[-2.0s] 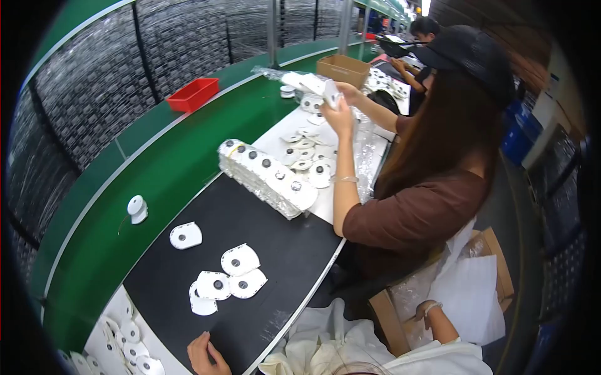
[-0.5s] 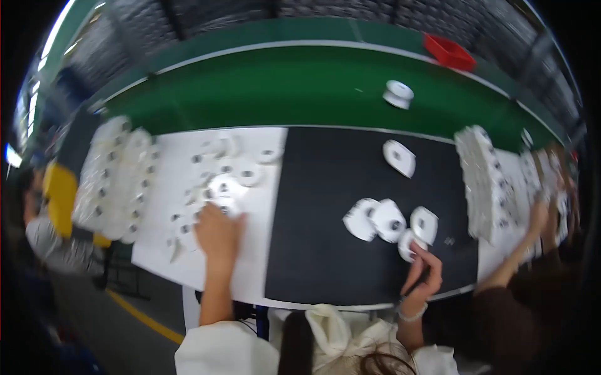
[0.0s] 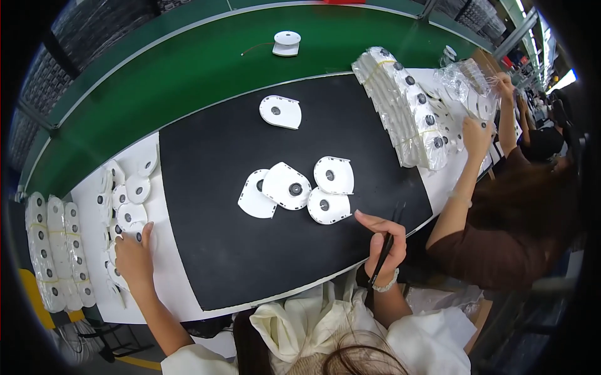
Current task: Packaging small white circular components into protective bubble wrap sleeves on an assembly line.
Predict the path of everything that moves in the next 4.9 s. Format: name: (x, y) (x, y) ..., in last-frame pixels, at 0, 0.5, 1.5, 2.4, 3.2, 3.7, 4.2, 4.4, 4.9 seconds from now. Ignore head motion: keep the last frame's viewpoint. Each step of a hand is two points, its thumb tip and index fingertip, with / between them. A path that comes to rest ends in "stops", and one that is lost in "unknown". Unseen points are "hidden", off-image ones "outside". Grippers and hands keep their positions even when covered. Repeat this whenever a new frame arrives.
black tweezers: (385, 250) (401, 264) (385, 207) (356, 191) (371, 227) (386, 205) (416, 201) (401, 208) (408, 188)
left hand: (146, 227)/(130, 243) (146, 255)/(125, 233) (148, 263)/(124, 241) (151, 257)/(126, 239) (158, 256)/(131, 238) (153, 254)/(127, 241) (150, 257)/(122, 249) (160, 277)/(148, 265) (168, 249)/(133, 228)
right hand: (379, 231)/(377, 225) (396, 263)/(380, 243) (373, 237)/(377, 202) (347, 213)/(335, 204) (363, 230)/(356, 212) (377, 225)/(370, 239) (394, 217)/(378, 224) (393, 213)/(383, 209) (409, 203)/(401, 199)

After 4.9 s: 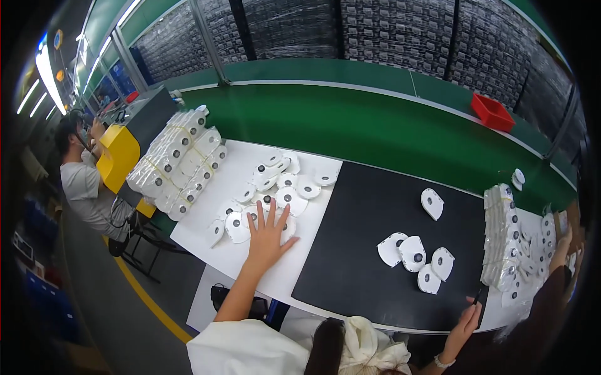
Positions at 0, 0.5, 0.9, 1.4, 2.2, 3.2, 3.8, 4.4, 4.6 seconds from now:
black tweezers: (478, 296) (464, 286) (467, 283) (468, 279) (462, 290) stops
bundle of plastic sleeves of white parts: (167, 150) (167, 150) (167, 150) (167, 150) (166, 148) hidden (348, 215) (377, 202) (375, 205)
yellow rubber band: (158, 172) hidden hidden hidden hidden hidden (315, 281) (257, 282) (234, 222)
yellow rubber band: (182, 130) hidden hidden hidden (179, 129) hidden (365, 185) (414, 177) (407, 159)
left hand: (298, 238)/(288, 206) (335, 263)/(324, 234) (330, 256)/(321, 232) (346, 265)/(334, 241) (183, 180)/(165, 163) unknown
right hand: (473, 307)/(469, 303) (460, 298)/(467, 294) (460, 295)/(469, 290) (457, 292)/(468, 284) (469, 301)/(469, 296) (368, 259)/(374, 222) (397, 221)/(364, 204) (407, 200)/(403, 188) (417, 191)/(391, 174)

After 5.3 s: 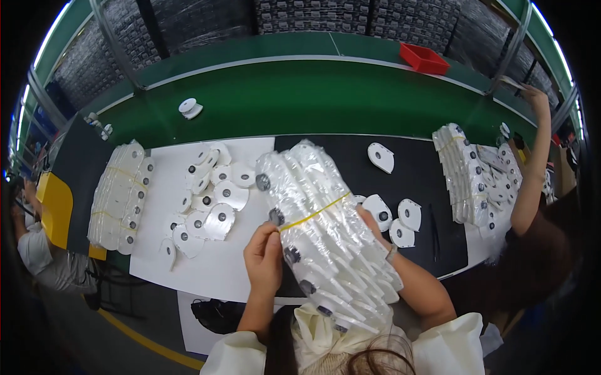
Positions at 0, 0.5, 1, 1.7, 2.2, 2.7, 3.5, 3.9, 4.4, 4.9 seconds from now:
bundle of plastic sleeves of white parts: (324, 236) (322, 280) (325, 280) (320, 275) (358, 235) (292, 236) (285, 248) hidden hidden hidden
yellow rubber band: (315, 213) (250, 231) (296, 208) (238, 258) (202, 287) hidden hidden hidden (373, 231) hidden
left hand: (273, 236)/(279, 226) (195, 194)/(201, 217) (299, 185)/(277, 192) (282, 203)/(286, 206) (193, 283)/(201, 291) (236, 226)/(262, 216) (227, 261)/(261, 236) unknown
right hand: (353, 205)/(323, 211) (312, 249)/(293, 254) (310, 259)/(285, 274) (350, 255)/(321, 261) (366, 216)/(339, 212) (306, 209)/(288, 210) (318, 216)/(293, 225) (315, 241)/(312, 240) (380, 247)/(380, 244) outside

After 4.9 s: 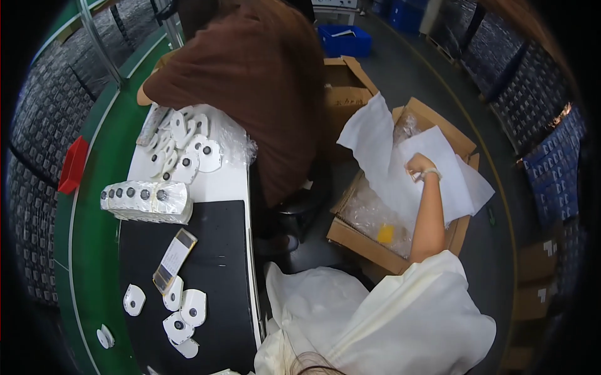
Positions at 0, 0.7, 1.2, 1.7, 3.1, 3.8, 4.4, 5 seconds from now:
right hand: (409, 163)/(413, 165) (199, 374)/(177, 359) outside (203, 373)/outside outside outside unknown

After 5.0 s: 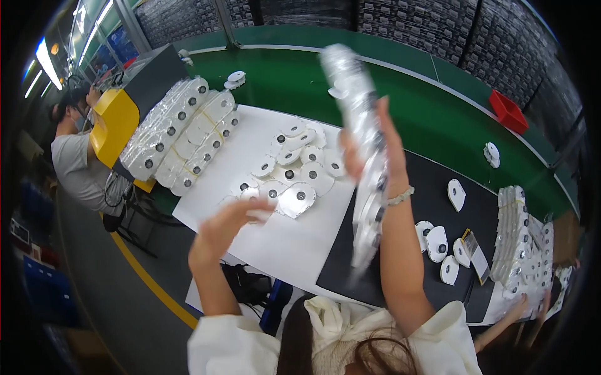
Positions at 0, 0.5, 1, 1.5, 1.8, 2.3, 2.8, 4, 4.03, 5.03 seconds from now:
single clear sleeve of white parts: (363, 155) (304, 204) (309, 204) (314, 219) (316, 225) (325, 222) (326, 237) (316, 194) (315, 194) (300, 196)
left hand: (209, 226)/(257, 207) (260, 164)/(278, 181) (208, 160)/(210, 164) (257, 220)/(254, 199) (251, 223)/(241, 215) (243, 225)/(228, 203) (255, 245)/(240, 233) (259, 217)/(260, 212) (260, 218)/(262, 214) (239, 187)/(232, 184)
right hand: (381, 101)/(339, 112) (310, 213)/(301, 211) (333, 216)/(329, 220) (332, 231)/(328, 228) (333, 234)/(330, 228) (353, 236)/(349, 227) (362, 259)/(345, 235) (370, 201)/(350, 202) (370, 201)/(350, 202) (340, 194)/(324, 204)

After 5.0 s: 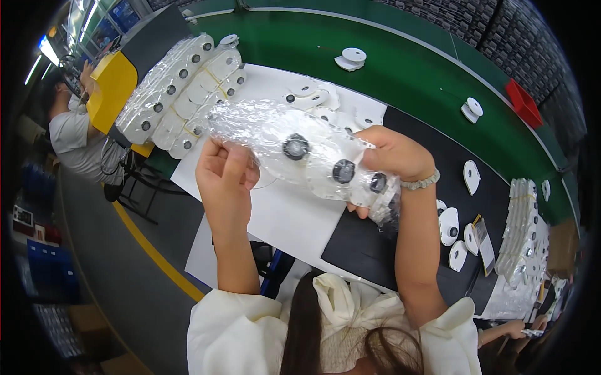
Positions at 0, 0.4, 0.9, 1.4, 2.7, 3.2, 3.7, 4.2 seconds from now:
single clear sleeve of white parts: (310, 157) (312, 166) (298, 185) (323, 126) (379, 71) (409, 91) (414, 92) (397, 89)
left hand: (241, 146)/(233, 143) (245, 168)/(212, 151) (228, 152)/(238, 138) (296, 111)/(280, 98) (317, 132)/(318, 128) (343, 169)/(340, 170) (344, 183)/(329, 181) (329, 169)/(333, 149)
right hand: (356, 158)/(337, 169) (372, 160)/(343, 171) (314, 185)/(314, 184) (339, 112)/(335, 140) (384, 67)/(357, 70) (431, 92)/(397, 72) (412, 94)/(404, 83) (396, 84)/(390, 73)

